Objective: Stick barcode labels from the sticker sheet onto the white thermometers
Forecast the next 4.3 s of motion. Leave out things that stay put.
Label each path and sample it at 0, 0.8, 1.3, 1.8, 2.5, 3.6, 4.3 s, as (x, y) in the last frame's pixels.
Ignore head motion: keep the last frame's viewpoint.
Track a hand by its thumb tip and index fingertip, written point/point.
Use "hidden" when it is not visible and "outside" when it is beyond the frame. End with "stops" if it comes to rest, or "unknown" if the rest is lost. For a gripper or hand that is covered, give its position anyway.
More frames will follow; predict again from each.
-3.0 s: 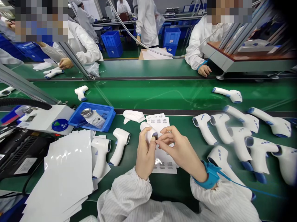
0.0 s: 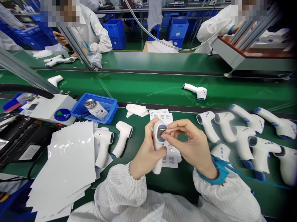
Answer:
white infrared thermometer: (159, 141) (160, 141) (160, 143) (161, 143) (160, 141) (155, 135) (153, 134)
left hand: (167, 149)/(159, 120) (168, 149)/(160, 121) (163, 140)/(158, 121) (164, 144)/(159, 123) (164, 144)/(159, 122) (155, 132)/(153, 121) (166, 149)/(151, 116)
right hand: (163, 135)/(168, 129) (163, 135)/(169, 130) (165, 137)/(169, 133) (167, 132)/(173, 126) (168, 132)/(172, 126) (162, 136)/(167, 130) (151, 139)/(154, 122)

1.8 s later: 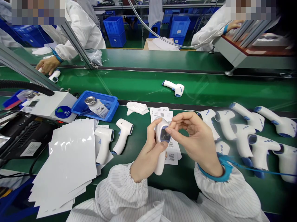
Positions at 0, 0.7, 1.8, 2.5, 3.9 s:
white infrared thermometer: (162, 139) (161, 137) (156, 132) (154, 131) (161, 77)
white infrared thermometer: (175, 88) (175, 88) (175, 88) (175, 88) (150, 128)
left hand: (165, 141)/(160, 120) (165, 140)/(160, 119) (156, 129)/(153, 118) (166, 145)/(152, 113) (158, 124)/(146, 112)
right hand: (168, 128)/(174, 122) (168, 129)/(173, 122) (163, 133)/(168, 127) (152, 136)/(154, 119) (172, 120)/(170, 119)

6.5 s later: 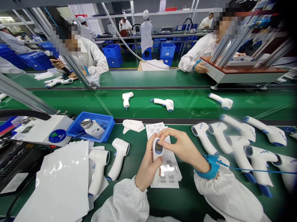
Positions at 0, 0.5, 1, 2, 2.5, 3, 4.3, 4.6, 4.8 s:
white infrared thermometer: (158, 152) hidden hidden (149, 145) (150, 151) (146, 141) (141, 105) stops
white infrared thermometer: (164, 104) (164, 104) (164, 104) (164, 104) (164, 104) (164, 104) (135, 143) (132, 151) (136, 152)
white infrared thermometer: (222, 102) (222, 102) (222, 102) (222, 102) (222, 102) (222, 102) (222, 102) (190, 119) (179, 125)
right hand: (160, 142)/(162, 144) (160, 141)/(162, 144) (160, 142)/(162, 143) (156, 146)/(159, 147) (152, 144)/(154, 138) (148, 149)/(147, 137) (154, 106)/(157, 104) unknown

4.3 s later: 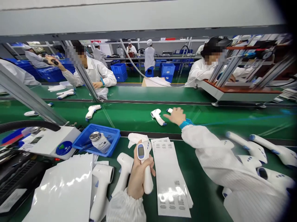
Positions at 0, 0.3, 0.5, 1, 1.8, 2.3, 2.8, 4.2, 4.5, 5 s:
white infrared thermometer: (144, 159) (141, 170) (145, 172) (165, 182) (169, 181) (178, 186) (179, 187) (180, 187) (180, 186) (177, 180)
white infrared thermometer: (170, 111) (179, 127) (186, 140) (196, 157) stops
left hand: (153, 157)/(142, 143) (149, 162)/(135, 147) (152, 165)/(138, 148) (171, 178)/(161, 159) (174, 177)/(163, 159) (182, 188)/(169, 160) (181, 189)/(170, 160) (175, 182)/(170, 160) (175, 183)/(170, 161) (168, 170)/(167, 163)

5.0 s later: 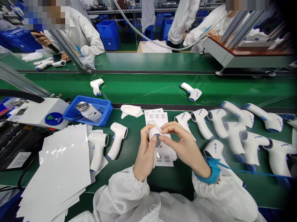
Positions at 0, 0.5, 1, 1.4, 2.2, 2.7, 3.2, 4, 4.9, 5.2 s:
white infrared thermometer: (155, 137) (151, 133) (152, 141) (146, 134) (134, 83) stops
white infrared thermometer: (192, 92) (192, 92) (192, 92) (192, 92) (162, 88) (147, 131) (146, 125) (146, 127) (151, 135) (151, 135)
left hand: (154, 133)/(155, 128) (152, 131)/(151, 125) (161, 150)/(153, 124) (158, 148)/(148, 120) (134, 135)/(135, 127) (145, 127)/(148, 119) (152, 124)/(143, 114) (153, 126)/(144, 114) (158, 136)/(150, 118) (158, 136)/(149, 118)
right hand: (162, 133)/(163, 135) (158, 139)/(162, 132) (157, 128)/(157, 129) (152, 141)/(148, 127) (157, 91)/(165, 84) (156, 123)/(150, 110) (160, 114)/(157, 115) (157, 138)/(158, 139) (154, 124)/(155, 127) (154, 124)/(155, 127)

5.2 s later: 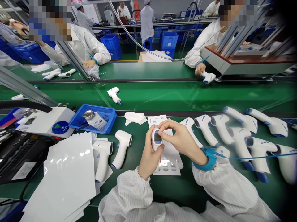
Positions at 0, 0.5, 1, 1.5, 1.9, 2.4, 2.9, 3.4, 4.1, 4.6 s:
white infrared thermometer: (157, 142) (157, 142) (156, 141) (155, 140) (151, 137) (151, 137) (155, 142) (158, 142) (153, 142) (154, 142)
right hand: (159, 132)/(161, 134) (160, 132)/(161, 134) (160, 132)/(161, 134) (158, 132)/(160, 133) (158, 133)/(158, 133) (155, 138)/(159, 131) (153, 137)/(152, 126) (159, 138)/(153, 127) (156, 138)/(159, 133) (155, 137)/(160, 132)

